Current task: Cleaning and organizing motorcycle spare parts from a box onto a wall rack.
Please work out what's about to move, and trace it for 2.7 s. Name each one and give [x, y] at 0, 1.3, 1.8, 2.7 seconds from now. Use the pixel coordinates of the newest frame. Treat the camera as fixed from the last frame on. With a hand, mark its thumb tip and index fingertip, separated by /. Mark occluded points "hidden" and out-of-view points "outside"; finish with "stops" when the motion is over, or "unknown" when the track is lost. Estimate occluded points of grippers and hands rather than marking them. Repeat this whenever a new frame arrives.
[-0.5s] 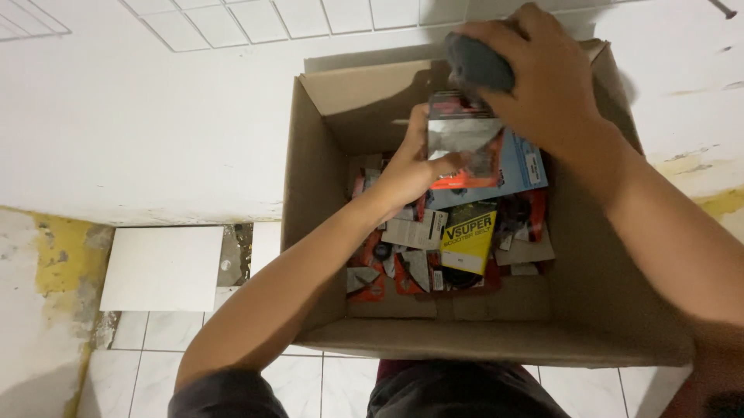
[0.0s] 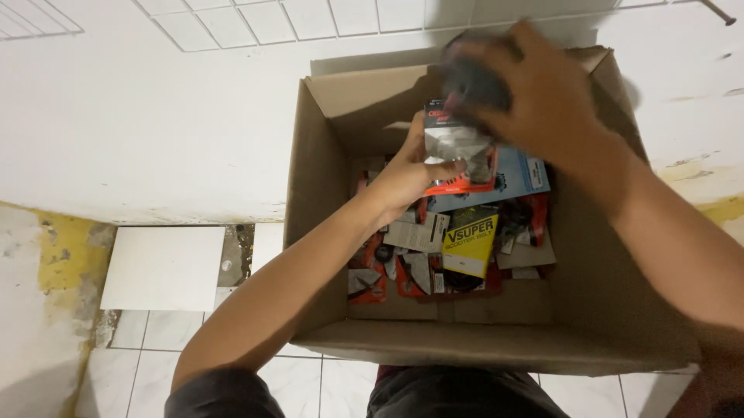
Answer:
clear and orange spare part packet: [460, 147] [433, 173] [428, 141] [422, 137]
dark gray cleaning cloth: [474, 84] [424, 142] [413, 172] [469, 140]
left hand: [458, 176]/[452, 111] [397, 102]/[418, 76] [384, 108]/[411, 90] [378, 99]/[408, 119]
right hand: [465, 103]/[454, 56] [433, 157]/[430, 139] [432, 180]/[422, 184] [493, 167]/[459, 172]

